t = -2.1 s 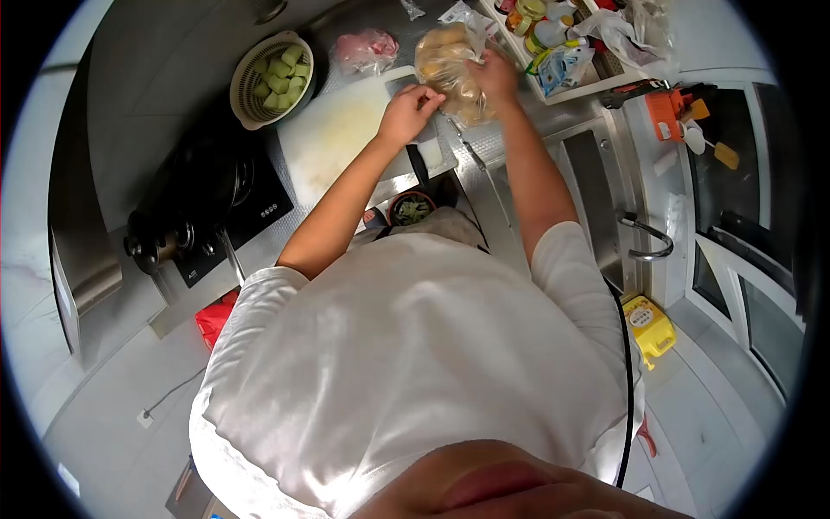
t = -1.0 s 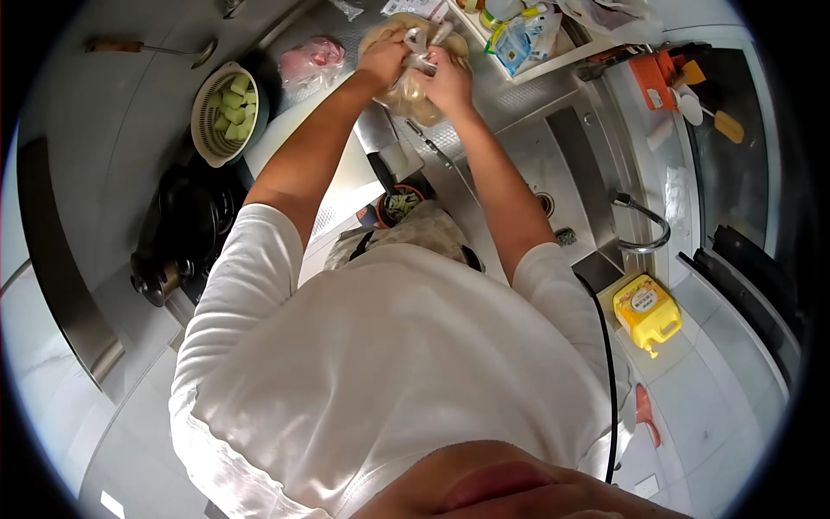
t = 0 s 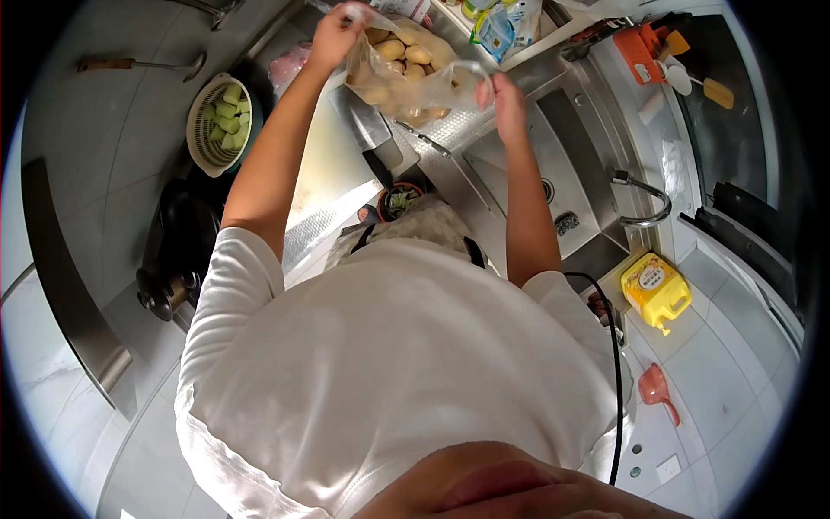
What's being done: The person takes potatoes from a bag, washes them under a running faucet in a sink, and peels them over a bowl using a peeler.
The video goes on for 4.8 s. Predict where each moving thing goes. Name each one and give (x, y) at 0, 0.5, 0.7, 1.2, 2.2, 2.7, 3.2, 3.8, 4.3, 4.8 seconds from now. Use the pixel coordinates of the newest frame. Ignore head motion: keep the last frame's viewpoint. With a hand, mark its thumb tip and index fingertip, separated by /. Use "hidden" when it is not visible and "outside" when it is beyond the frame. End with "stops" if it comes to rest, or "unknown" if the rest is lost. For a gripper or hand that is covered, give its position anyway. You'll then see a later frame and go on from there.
yellow potato: hidden hidden hidden (442, 149) hidden hidden hidden (572, 204) (550, 210) (509, 240)
left hand: (370, 24)/(374, 11) (380, 16)/outside (345, 44)/(340, 24) (422, 159)/(426, 143) (589, 199)/(587, 202) (586, 192)/(574, 192) (581, 183)/(580, 188) (587, 193)/(585, 197) (559, 208)/(558, 194) (520, 236)/(522, 222)
right hand: (506, 84)/(492, 86) (381, 53)/(381, 34) (385, 57)/(385, 42) (459, 157)/(454, 144) (592, 198)/(598, 187) (587, 201)/(584, 190) (592, 200)/(595, 192) (592, 164)/(600, 152) (562, 222)/(565, 215) (534, 247)/(538, 238)

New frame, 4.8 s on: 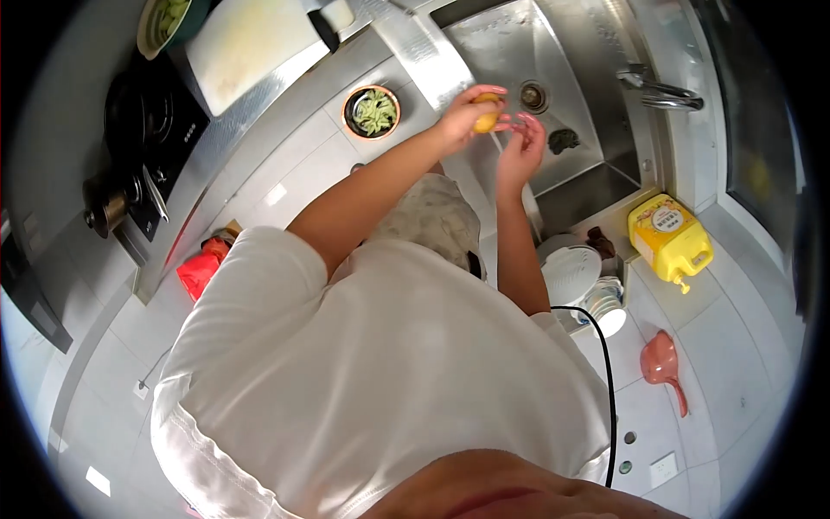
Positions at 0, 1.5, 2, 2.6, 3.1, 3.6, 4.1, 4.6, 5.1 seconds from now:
yellow potato: (485, 113) (276, 231) (205, 238) (172, 185) (177, 209) (165, 173) (130, 186) (135, 159) (142, 159)
orange-rimmed bin with peels: (372, 112) (330, 181) (224, 179) (173, 120) (176, 146) (164, 105) stops
metal peeler: outside outside outside outside outside outside outside (326, 7) (144, 162)
left hand: (500, 107)/(504, 92) (274, 220)/(274, 208) (190, 232)/(199, 204) (151, 176)/(157, 155) (160, 191)/(165, 175) (146, 154)/(153, 143) (134, 178)/(125, 170) (140, 164)/(132, 133) (151, 168)/(149, 142)
right hand: (521, 127)/(526, 115) (370, 196)/(370, 184) (282, 190)/(285, 173) (207, 129)/(223, 112) (210, 157)/(229, 133) (203, 70)/(243, 70) (358, 8)/(365, 1) (315, 26)/(317, 16) (133, 183)/(127, 177)

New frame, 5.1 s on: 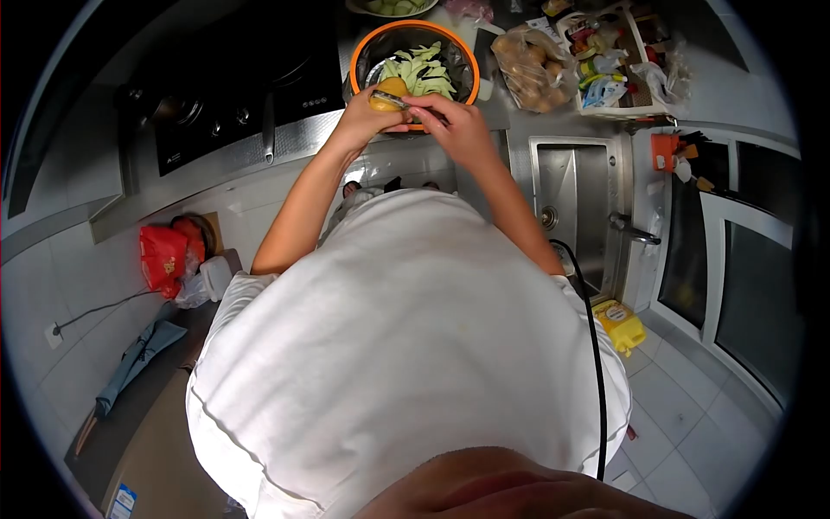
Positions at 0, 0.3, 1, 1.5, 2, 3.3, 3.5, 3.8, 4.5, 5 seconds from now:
metal peeler: (394, 101) (420, 83) (416, 82) (397, 102) (444, 75) (447, 76) (408, 97) (442, 77) (445, 78) (406, 92)
left hand: (406, 114)/(401, 91) (402, 118)/(401, 95) (408, 120)/(403, 95) (404, 112)/(386, 82) (402, 110)/(388, 84) (404, 114)/(390, 82) (408, 112)/(389, 85) (412, 120)/(393, 87) (411, 111)/(394, 80) (407, 108)/(394, 88)
right hand: (415, 113)/(410, 101) (435, 93)/(436, 85) (430, 94)/(431, 85) (419, 113)/(416, 102) (459, 90)/(460, 84) (461, 88)/(464, 83) (433, 105)/(431, 95) (453, 88)/(455, 81) (455, 88)/(458, 80) (421, 105)/(419, 96)

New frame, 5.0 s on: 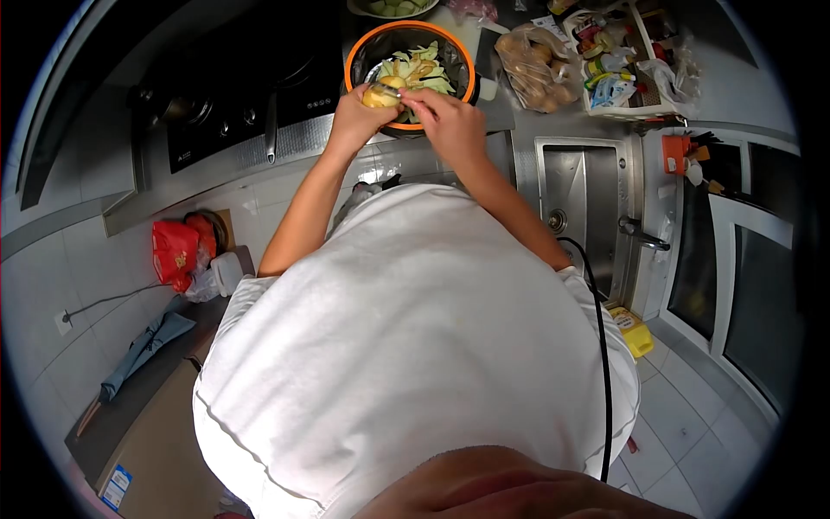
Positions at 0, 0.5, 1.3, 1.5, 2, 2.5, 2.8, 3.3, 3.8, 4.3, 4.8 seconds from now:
metal peeler: (393, 92) (406, 88) (390, 101) (412, 85) (390, 102) (432, 86) (394, 103) (436, 86) (426, 82) (382, 104) (414, 86)
right hand: (408, 105)/(406, 95) (423, 102)/(424, 92) (410, 115)/(409, 106) (425, 98)/(427, 90) (405, 115)/(406, 107) (443, 101)/(444, 93) (411, 117)/(410, 105) (449, 100)/(451, 93) (438, 92)/(440, 85) (401, 117)/(399, 105) (425, 97)/(426, 86)

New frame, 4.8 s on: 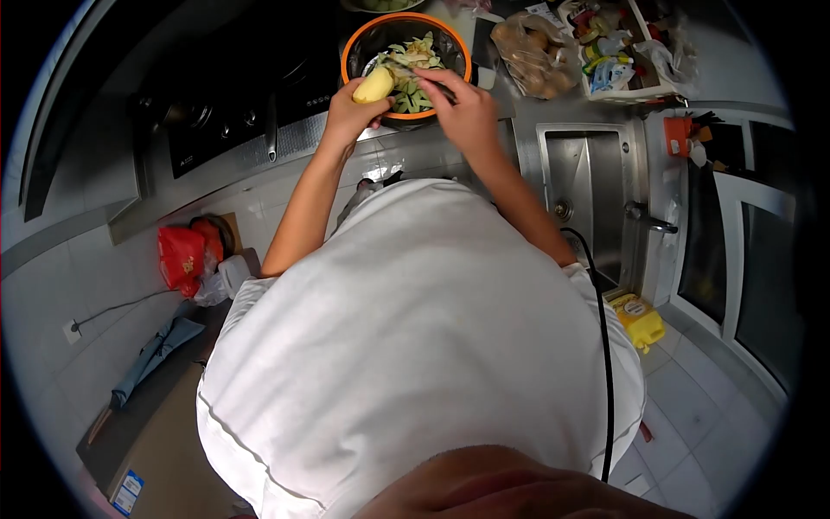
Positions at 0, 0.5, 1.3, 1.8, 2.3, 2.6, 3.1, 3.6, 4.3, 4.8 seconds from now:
yellow potato: (373, 87) (375, 91) (379, 96) (382, 101) (368, 94) (373, 95) (375, 105) (382, 88) (376, 94) (371, 98)
metal peeler: (410, 74) (415, 78) (429, 83) (426, 85) (427, 79) (410, 78) (410, 83) (424, 68) (400, 78) (419, 78)
left hand: (391, 101)/(386, 88) (388, 106)/(387, 98) (394, 109)/(392, 96) (393, 114)/(381, 95) (380, 103)/(368, 87) (388, 102)/(390, 93) (390, 108)/(394, 108) (412, 105)/(407, 78) (396, 102)/(384, 88) (392, 112)/(383, 102)
right hand: (421, 84)/(421, 73) (428, 88)/(428, 79) (440, 94)/(441, 87) (434, 93)/(438, 88) (435, 90)/(439, 84) (427, 91)/(425, 78) (423, 95)/(423, 89) (432, 85)/(424, 84) (417, 87)/(417, 77) (434, 88)/(439, 83)

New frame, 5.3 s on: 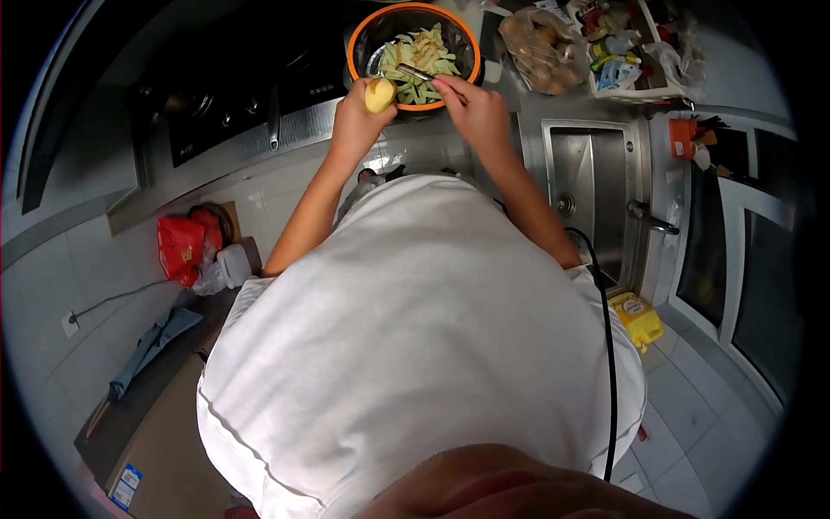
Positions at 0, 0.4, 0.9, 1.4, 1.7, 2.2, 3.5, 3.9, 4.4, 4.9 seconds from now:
metal peeler: (423, 75) (398, 89) (425, 76) (429, 79) (398, 91) (419, 76) (406, 92) (419, 85) (408, 91) (407, 93)
left hand: (395, 108)/(378, 86) (390, 102)/(377, 80) (398, 99)/(369, 79) (408, 100)/(378, 83) (410, 100)/(377, 87) (404, 97)/(382, 80) (409, 108)/(403, 95) (409, 103)/(405, 92) (408, 115)/(412, 100) (412, 115)/(409, 101)
right hand: (436, 86)/(441, 81) (414, 101)/(417, 88) (441, 88)/(446, 80) (442, 91)/(447, 85) (419, 100)/(423, 86) (436, 88)/(442, 78) (424, 104)/(428, 91) (434, 98)/(439, 88) (434, 99)/(435, 90) (424, 104)/(428, 89)

